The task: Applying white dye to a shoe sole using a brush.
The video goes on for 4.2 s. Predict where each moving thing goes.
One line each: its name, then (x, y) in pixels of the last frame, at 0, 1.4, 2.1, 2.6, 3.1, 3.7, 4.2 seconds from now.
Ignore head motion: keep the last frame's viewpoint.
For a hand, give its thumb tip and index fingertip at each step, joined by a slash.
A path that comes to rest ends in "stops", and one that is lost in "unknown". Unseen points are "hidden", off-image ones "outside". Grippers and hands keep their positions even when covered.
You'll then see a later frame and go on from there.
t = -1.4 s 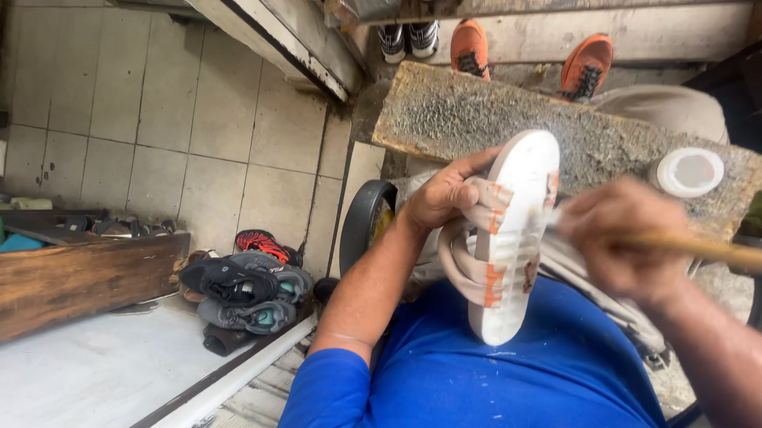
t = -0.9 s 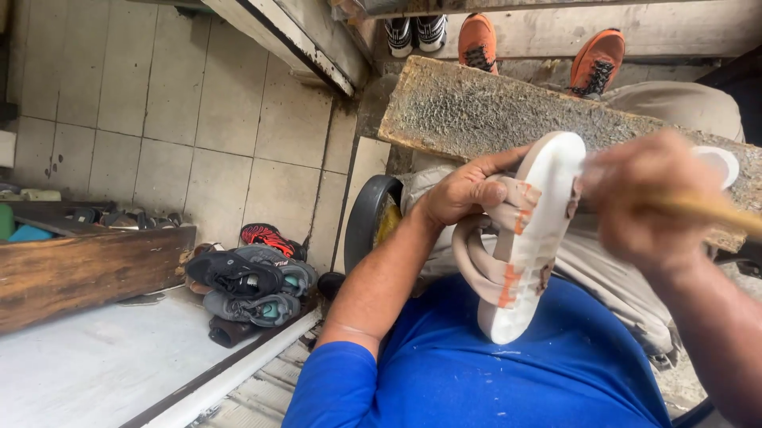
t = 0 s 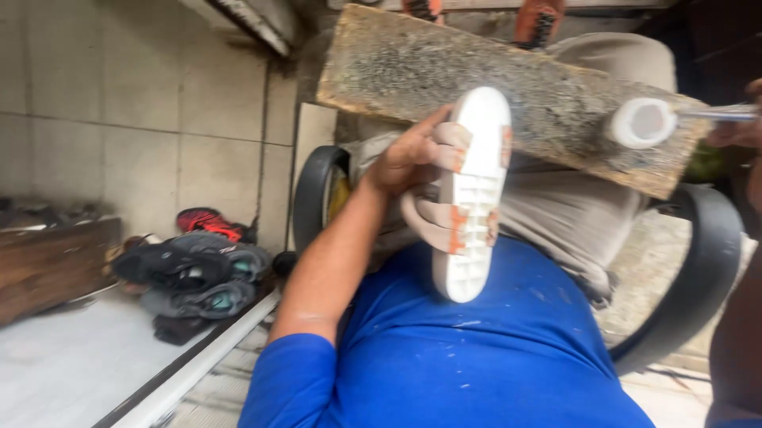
wooden-handled paintbrush: (736, 113) (599, 188) (553, 182) (558, 223) (558, 207) (598, 188) (578, 189)
left hand: (441, 151)/(469, 104) (438, 154)/(463, 114) (448, 155)/(471, 116) (448, 156)/(470, 114) (448, 158)/(473, 114) (465, 161)/(483, 108) (472, 161)/(487, 109)
right hand: (682, 141)/(700, 124) (595, 203)/(582, 173) (511, 183)/(531, 174) (508, 232)/(518, 231) (506, 203)/(530, 205) (526, 194)/(547, 191) (527, 192)/(550, 191)

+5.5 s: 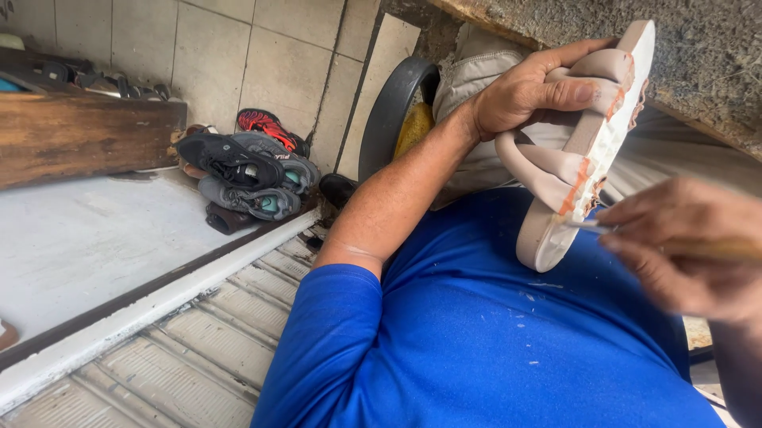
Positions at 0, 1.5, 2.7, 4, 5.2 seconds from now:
beige strap sandal with white sole: (583, 146) (591, 158) (605, 163) (605, 166) (566, 133)
wooden-handled paintbrush: (685, 245) outside outside outside outside
left hand: (591, 92)/(621, 49) (559, 112)/(618, 49) (597, 112)/(652, 57) (613, 89)/(628, 74) (481, 123)/(558, 125)
right hand: (608, 241)/(612, 237) (735, 151)/(726, 153) (716, 121)/(749, 114) outside outside

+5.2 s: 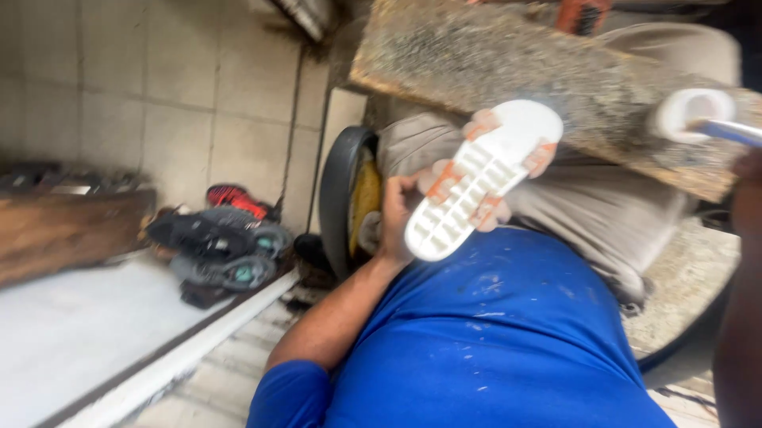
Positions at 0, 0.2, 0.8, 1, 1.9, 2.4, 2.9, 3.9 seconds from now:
beige strap sandal with white sole: (485, 178) (478, 174) (496, 173) (502, 173) (526, 166) (567, 160) (562, 156) (585, 136)
wooden-handled paintbrush: (744, 134) (643, 175) (571, 182) (587, 186) (639, 198) (729, 174) (713, 204) (707, 230)
left hand: (414, 179)/(477, 172) (420, 166)/(463, 163) (512, 233)/(469, 168) (498, 215)/(462, 184) (538, 242)/(494, 176) (534, 222)/(511, 171) (543, 216)/(508, 162) (591, 219)/(565, 117)
right hand: (747, 160)/(745, 166) (642, 167)/(627, 163) (531, 191)/(548, 175) (555, 190)/(576, 173) (607, 200)/(635, 189) (675, 156)/(721, 149) (640, 195)/(694, 185) (670, 245)/(659, 251)

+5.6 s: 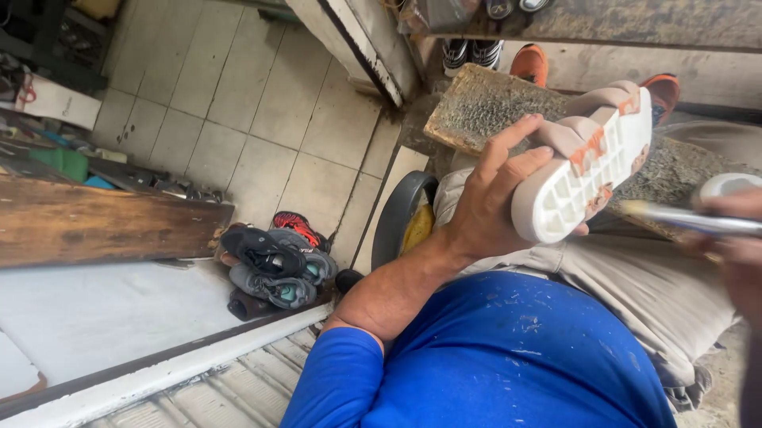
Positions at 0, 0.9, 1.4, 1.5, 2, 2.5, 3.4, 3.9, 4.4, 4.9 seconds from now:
beige strap sandal with white sole: (585, 162) (589, 169) (594, 182) (595, 185) (605, 170) (602, 180) (604, 198) (600, 193) (589, 190) (592, 189)
wooden-handled paintbrush: hidden (700, 234) (692, 262) (688, 270) (707, 270) outside outside (718, 244) (707, 236) (711, 259)
left hand: (583, 238)/(544, 154) (575, 208)/(568, 166) (595, 256)/(579, 158) (593, 249)/(575, 158) (595, 250)/(549, 160) (560, 224)/(544, 158) (558, 234)/(561, 203) (561, 229)/(563, 198) (559, 221)/(567, 193) (571, 228)/(578, 181)

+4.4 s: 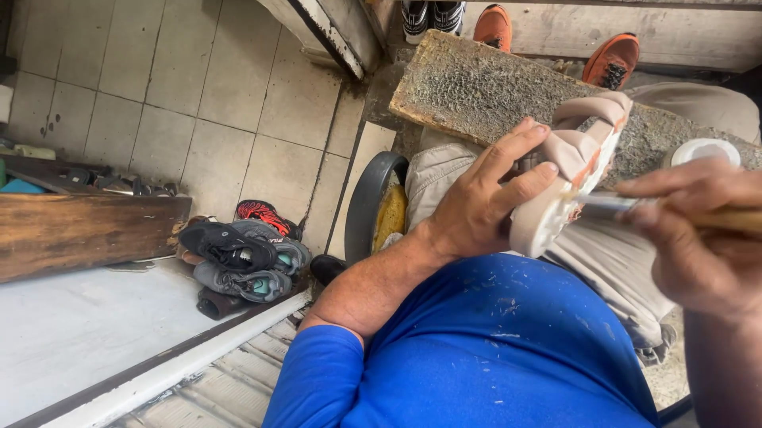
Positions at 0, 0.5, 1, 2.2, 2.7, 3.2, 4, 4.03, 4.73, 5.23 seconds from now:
beige strap sandal with white sole: (573, 170) (575, 168) (580, 170) (606, 152) (602, 164) (597, 153) (516, 205) (517, 204) (525, 218) (518, 217)
wooden-handled paintbrush: (697, 215) (701, 239) (706, 248) outside outside (724, 214) (692, 174) (690, 199) (670, 104) (727, 198)
left hand: (541, 205)/(550, 174) (553, 210)/(562, 161) (568, 214)/(575, 148) (580, 234)/(549, 146) (554, 209)/(547, 153) (582, 216)/(565, 138) (507, 126)/(560, 168) (510, 126)/(558, 169) (523, 144)/(567, 187) (503, 148)/(561, 185)
right hand: (631, 223)/(664, 226) (645, 242)/(676, 233) (643, 236)/(662, 248) (730, 139)/(759, 143) (723, 135)/(753, 134) (656, 188)/(693, 183) (598, 162)/(616, 167) (592, 182)/(600, 192) (602, 114)/(635, 122) (660, 192)/(687, 188)

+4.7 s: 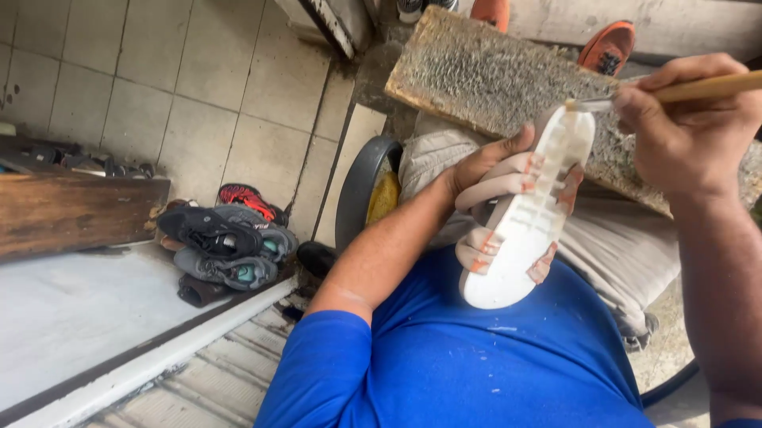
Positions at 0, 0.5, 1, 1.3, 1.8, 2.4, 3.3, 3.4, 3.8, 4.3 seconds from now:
beige strap sandal with white sole: (527, 207) (521, 206) (523, 199) (520, 198) (512, 194) (514, 199) (515, 195) (515, 194) (513, 196) (502, 199)
wooden-handled paintbrush: (685, 93) (731, 192) outside outside (633, 244) (590, 235) (600, 268) (599, 285) (577, 257) (616, 286)
left hand: (530, 130)/(573, 176) (510, 134)/(567, 174) (490, 157)/(559, 161) (490, 159)/(558, 158) (488, 159)/(524, 166) (492, 165)/(529, 170) (493, 163)/(527, 168) (492, 163)/(529, 169) (498, 158)/(535, 171) (472, 166)/(503, 169)
right hand: (613, 101)/(646, 111) (664, 184)/(692, 180) (747, 162)/(757, 157) outside (619, 266)/(612, 242) (554, 254)/(567, 260) (525, 253)/(539, 257) (520, 265)/(529, 270) (518, 255)/(530, 261) (567, 295)/(558, 291)

